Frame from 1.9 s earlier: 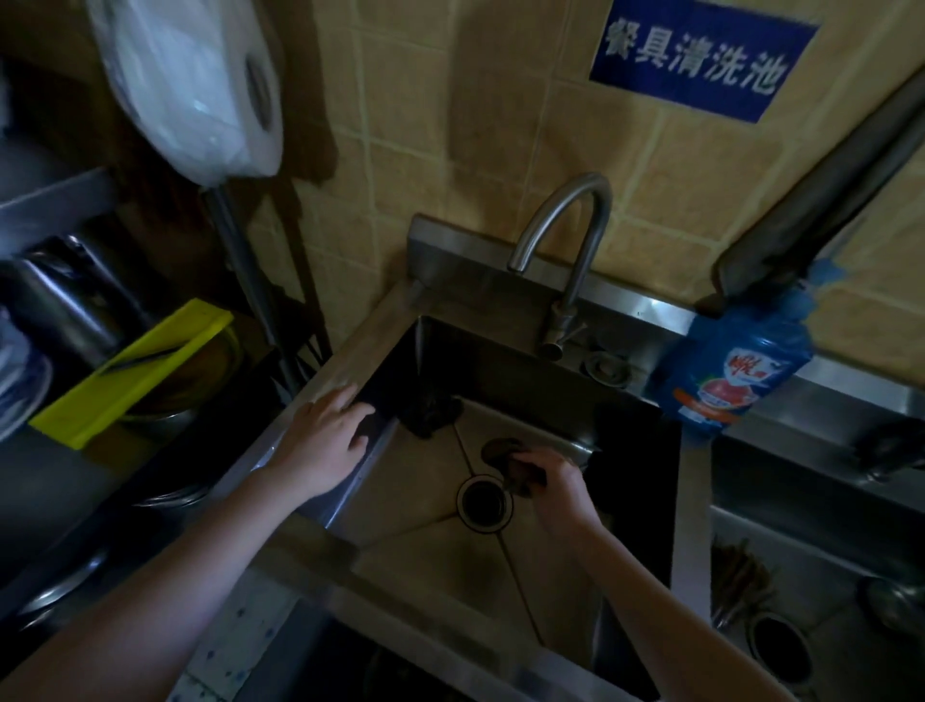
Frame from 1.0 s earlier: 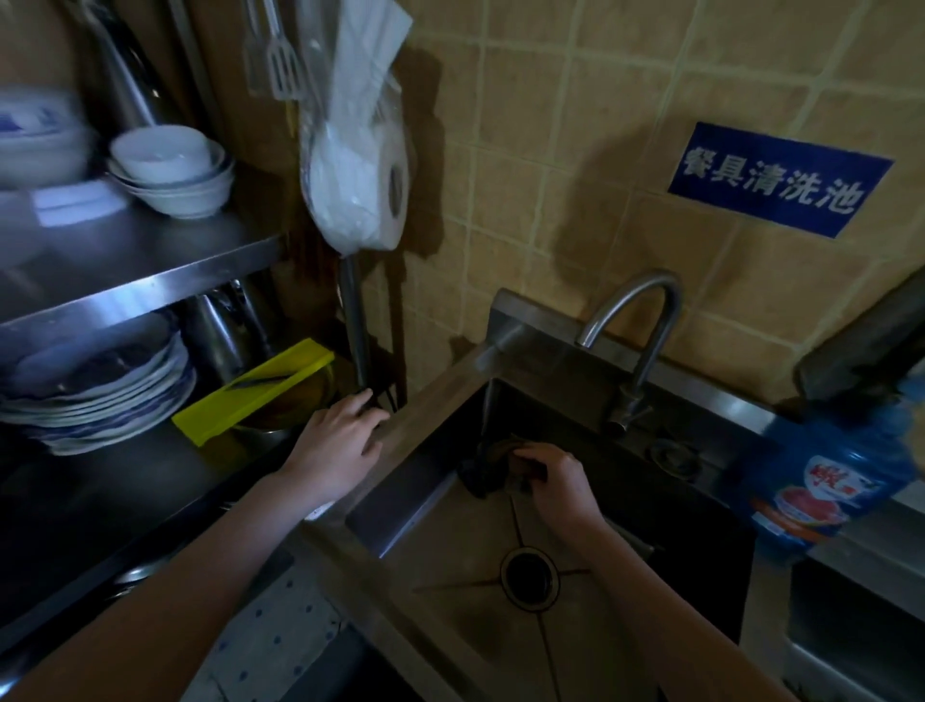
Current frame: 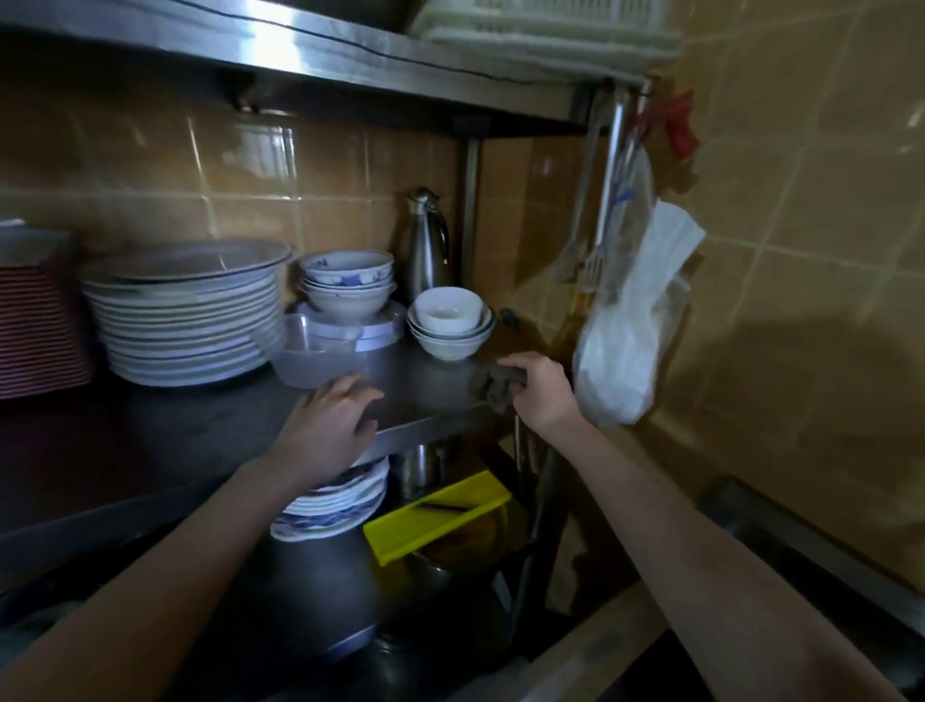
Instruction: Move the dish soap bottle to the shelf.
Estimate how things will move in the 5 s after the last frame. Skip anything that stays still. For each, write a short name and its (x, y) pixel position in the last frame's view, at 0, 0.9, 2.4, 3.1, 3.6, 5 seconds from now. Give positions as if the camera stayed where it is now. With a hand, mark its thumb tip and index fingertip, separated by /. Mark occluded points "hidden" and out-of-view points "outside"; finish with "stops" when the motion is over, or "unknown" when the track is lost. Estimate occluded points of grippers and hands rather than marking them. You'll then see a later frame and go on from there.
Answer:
small gray rag: (499, 385) (452, 377) hidden hidden hidden hidden
left hand: (374, 421)/(382, 390) (352, 407)/(362, 384) outside outside outside outside
right hand: (521, 385)/(497, 365) (457, 380)/(446, 354) outside outside outside outside

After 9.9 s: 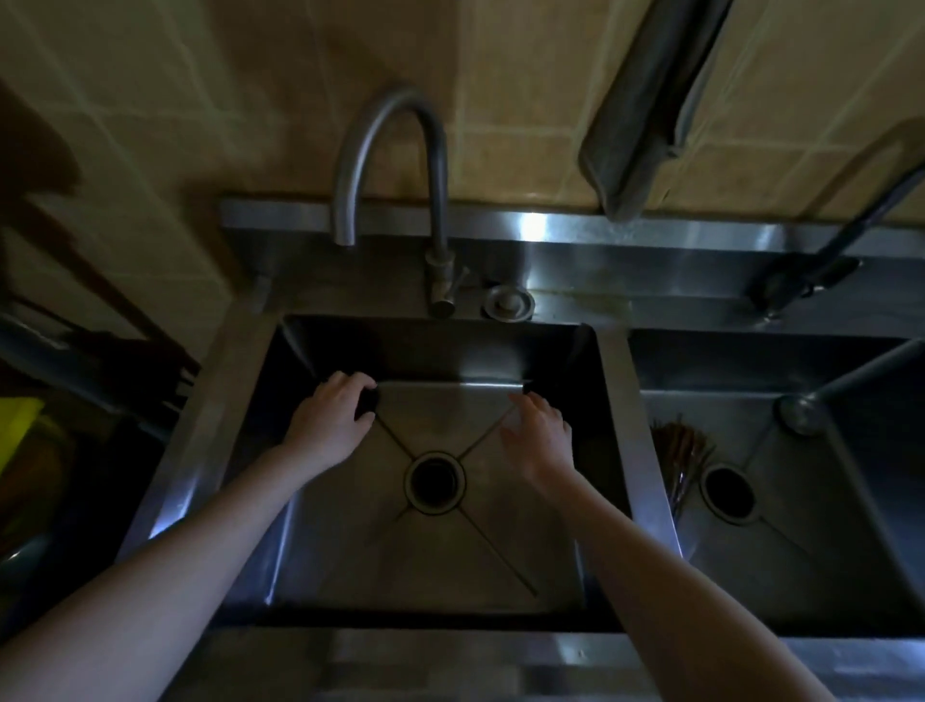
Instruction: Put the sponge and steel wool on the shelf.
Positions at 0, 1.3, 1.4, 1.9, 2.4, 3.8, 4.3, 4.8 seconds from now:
dark rectangular sponge: (546, 392) (517, 414) (510, 414) (445, 410) (455, 412) (405, 387) (206, 365) outside
steel wool scrubber: (364, 400) (364, 400) (364, 400) (349, 405) (358, 405) (311, 400) (61, 395) outside
left hand: (373, 409)/(374, 384) (370, 444)/(369, 421) (362, 445)/(362, 421) (347, 431)/(342, 404) (359, 421)/(350, 386) (295, 431)/(282, 380) outside outside
right hand: (502, 429)/(512, 389) (506, 433)/(534, 412) (496, 432)/(528, 413) (437, 431)/(461, 411) (447, 436)/(468, 417) (400, 417)/(418, 381) (208, 411)/(223, 348) outside

